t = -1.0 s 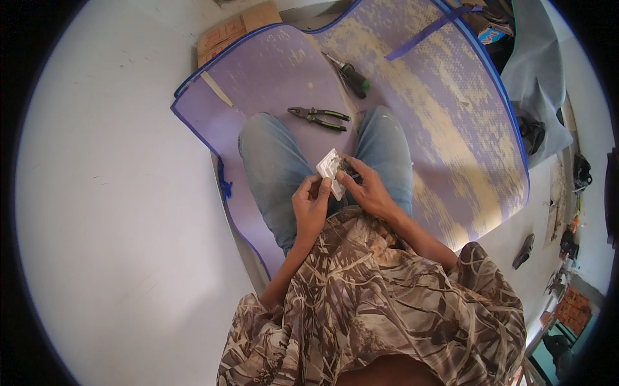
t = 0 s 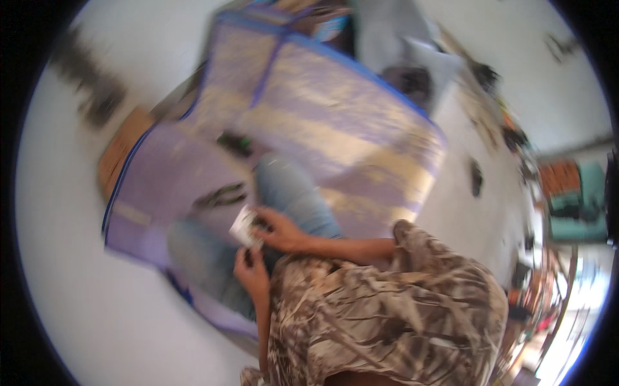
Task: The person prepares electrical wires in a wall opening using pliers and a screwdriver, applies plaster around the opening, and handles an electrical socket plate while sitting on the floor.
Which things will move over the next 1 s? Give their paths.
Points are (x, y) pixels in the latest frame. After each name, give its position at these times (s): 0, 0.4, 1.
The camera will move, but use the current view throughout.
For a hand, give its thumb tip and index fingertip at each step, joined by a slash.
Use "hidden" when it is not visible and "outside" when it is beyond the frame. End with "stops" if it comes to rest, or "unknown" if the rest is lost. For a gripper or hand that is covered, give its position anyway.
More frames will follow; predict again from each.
white electrical socket plate: (249, 228) (252, 229) (254, 244)
left hand: (254, 247)/(253, 245) (255, 250)/(255, 251) (232, 248)/(243, 243)
right hand: (254, 232)/(253, 208) (259, 233)/(258, 214) (260, 242)/(257, 224)

